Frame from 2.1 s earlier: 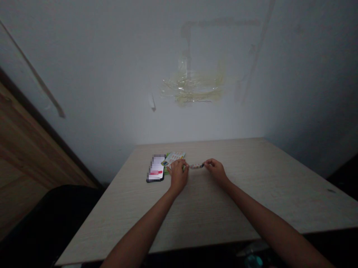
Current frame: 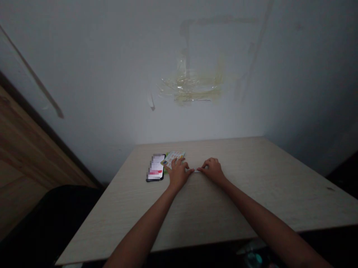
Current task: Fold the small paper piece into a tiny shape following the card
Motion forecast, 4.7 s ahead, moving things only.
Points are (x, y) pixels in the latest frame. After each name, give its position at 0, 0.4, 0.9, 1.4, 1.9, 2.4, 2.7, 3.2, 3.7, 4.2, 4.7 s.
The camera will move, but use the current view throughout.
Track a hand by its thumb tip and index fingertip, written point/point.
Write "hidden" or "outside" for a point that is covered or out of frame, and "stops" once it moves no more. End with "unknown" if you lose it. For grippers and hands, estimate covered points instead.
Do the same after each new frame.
left hand: (193, 170)/(189, 170) (193, 171)/(189, 169) (193, 171)/(190, 167) (194, 172)/(192, 172) (196, 174)/(195, 175) (198, 175)/(197, 175) (198, 174)/(201, 170) stops

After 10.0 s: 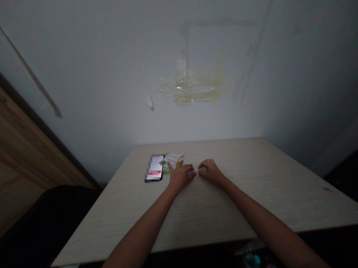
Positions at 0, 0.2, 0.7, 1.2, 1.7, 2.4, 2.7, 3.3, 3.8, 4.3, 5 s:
left hand: (195, 174)/(195, 171) (196, 174)/(194, 170) (195, 173)/(194, 171) (194, 173)/(195, 170) (193, 173)/(195, 169) (189, 169)/(190, 171) (189, 168)/(190, 172) (194, 171)/(195, 169) (192, 169)/(192, 169) (194, 169)/(193, 168) (196, 168)/(194, 168)
right hand: (200, 172)/(200, 169) (200, 172)/(199, 170) (199, 174)/(199, 170) (199, 178)/(198, 171) (200, 174)/(198, 169) (202, 167)/(202, 169) (202, 167)/(204, 170) (201, 166)/(203, 169) (202, 164)/(200, 168) (199, 168)/(199, 168) (199, 167)/(197, 168)

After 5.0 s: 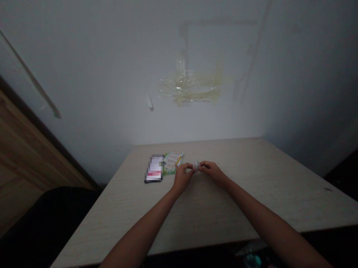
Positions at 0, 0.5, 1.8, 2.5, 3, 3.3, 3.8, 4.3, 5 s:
small folded printed paper strip: (196, 166) (196, 167) (196, 167) (196, 167) (196, 166) (196, 166) (196, 169) (211, 158) (219, 156)
left hand: (196, 168)/(195, 169) (194, 168)/(194, 169) (193, 169)/(195, 169) (193, 168)/(194, 168) (194, 170)/(195, 171) (193, 169)/(193, 167) (189, 168)/(189, 167) (190, 171)/(191, 168) (188, 170)/(188, 164)
right hand: (199, 168)/(197, 169) (198, 168)/(197, 170) (198, 169)/(199, 172) (198, 168)/(199, 170) (199, 166)/(198, 161) (202, 167)/(201, 165) (204, 169)/(203, 169) (216, 161)/(215, 162) (223, 159)/(222, 159)

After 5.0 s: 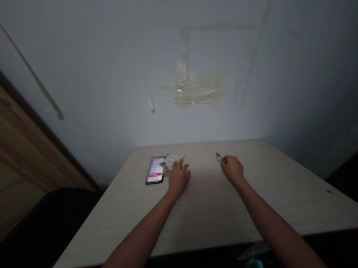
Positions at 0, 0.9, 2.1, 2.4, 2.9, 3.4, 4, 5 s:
white printed paper sheet with colored edges: (173, 161) (174, 161) (179, 160) (180, 161) (182, 163) (191, 168) (197, 171) (197, 171)
left hand: (189, 172)/(189, 166) (188, 172)/(185, 164) (184, 169)/(185, 166) (185, 169)/(185, 168) (187, 167)/(188, 168) (199, 177)/(200, 176) (198, 176)/(200, 175) (197, 177)/(200, 172)
right hand: (223, 161)/(223, 161) (221, 161)/(221, 160) (205, 172)/(201, 168) (205, 172)/(201, 167) (205, 172)/(201, 167) (205, 172)/(199, 169) (205, 171)/(204, 167) (201, 173)/(197, 167)

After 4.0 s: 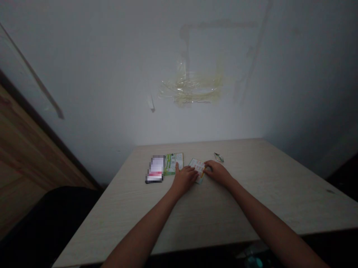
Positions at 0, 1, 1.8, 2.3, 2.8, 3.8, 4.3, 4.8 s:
left hand: (197, 175)/(199, 174) (197, 176)/(199, 171) (194, 180)/(195, 171) (197, 173)/(198, 167) (197, 176)/(196, 168) (194, 180)/(192, 176) (192, 173)/(191, 174) (194, 172)/(194, 164)
right hand: (205, 170)/(203, 166) (201, 172)/(197, 166) (201, 174)/(200, 164) (201, 172)/(197, 165) (200, 175)/(203, 162) (206, 182)/(201, 171) (205, 172)/(204, 172) (205, 168)/(207, 171)

